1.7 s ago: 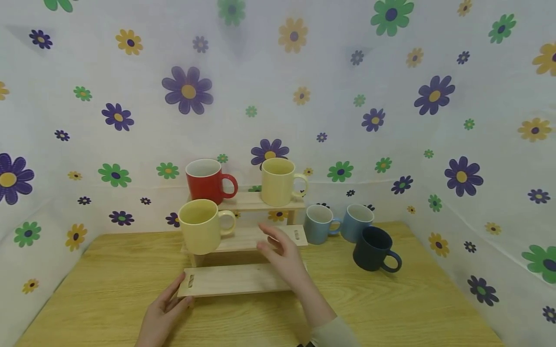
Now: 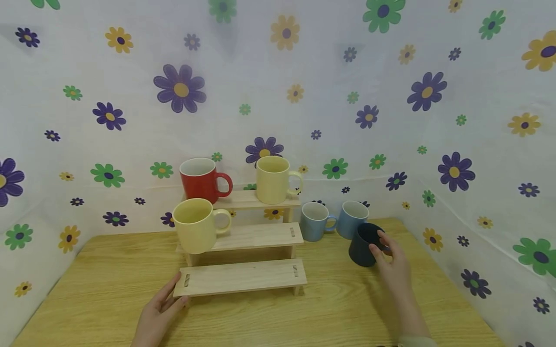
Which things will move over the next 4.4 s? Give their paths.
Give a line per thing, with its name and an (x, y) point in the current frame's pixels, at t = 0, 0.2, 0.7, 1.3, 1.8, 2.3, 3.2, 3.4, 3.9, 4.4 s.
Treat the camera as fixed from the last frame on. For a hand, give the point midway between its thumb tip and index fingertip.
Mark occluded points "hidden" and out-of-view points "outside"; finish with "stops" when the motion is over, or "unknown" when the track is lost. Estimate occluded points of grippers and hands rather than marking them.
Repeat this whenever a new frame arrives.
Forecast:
dark blue mug: (367, 245) (367, 245) (368, 245) (368, 245) (368, 245) (368, 245) (369, 247) (367, 247) (352, 238) (336, 229)
right hand: (373, 236) (379, 236) (382, 239) (379, 240) (382, 240) (381, 241) (381, 241) (380, 240) (368, 232) (355, 222)

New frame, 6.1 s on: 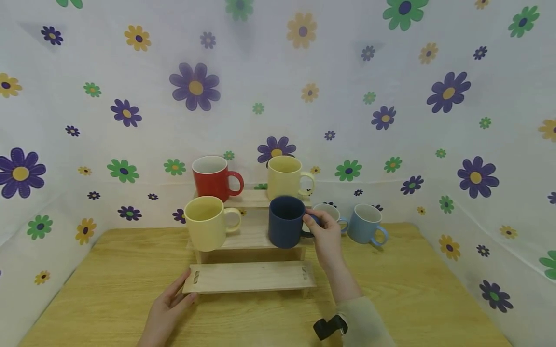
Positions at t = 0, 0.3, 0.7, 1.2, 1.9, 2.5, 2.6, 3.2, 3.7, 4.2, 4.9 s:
light blue mug: (327, 212) (327, 212) (327, 212) (327, 212) (327, 212) (327, 212) (327, 212) (327, 223) (333, 229) (333, 230) (335, 242)
right hand: (304, 212) (305, 212) (307, 215) (325, 217) (340, 217) (336, 209) (337, 209) (343, 214) (344, 221) (343, 223) (343, 237)

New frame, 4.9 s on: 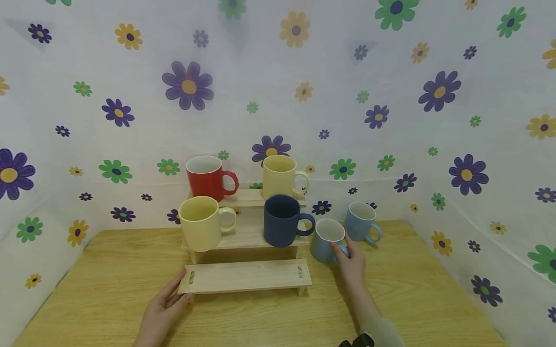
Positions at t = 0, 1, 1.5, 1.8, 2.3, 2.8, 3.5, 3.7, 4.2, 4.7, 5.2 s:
light blue mug: (328, 240) (329, 260) (322, 266) (302, 270) (262, 273) (226, 269) (201, 269) stops
right hand: (338, 235) (341, 252) (337, 258) (318, 259) (278, 259) (245, 254) (219, 254) (218, 255) (218, 256) (217, 255) (234, 260)

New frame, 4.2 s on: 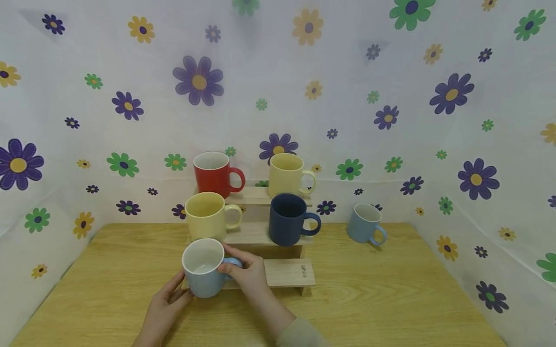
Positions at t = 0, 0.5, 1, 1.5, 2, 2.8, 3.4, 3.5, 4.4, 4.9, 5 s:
light blue mug: (364, 223) (364, 223) (364, 223) (364, 223) (364, 223) (364, 223) (364, 223) (364, 222) (364, 223) (357, 231) (355, 233)
right hand: (223, 252) (223, 252) (239, 257) (265, 275) (314, 266) (364, 228) (373, 218) (374, 218) (374, 219) (366, 226) (364, 229)

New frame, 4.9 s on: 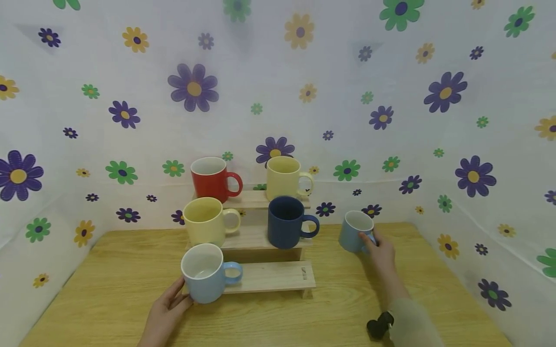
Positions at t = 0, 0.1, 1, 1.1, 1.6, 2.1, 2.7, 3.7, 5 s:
light blue mug: (356, 231) (354, 233) (336, 258) (335, 259) (334, 264) (333, 262) (312, 270) (290, 269) (290, 269)
right hand: (365, 227) (364, 230) (348, 252) (348, 255) (349, 256) (347, 253) (325, 257) (305, 255) (328, 256)

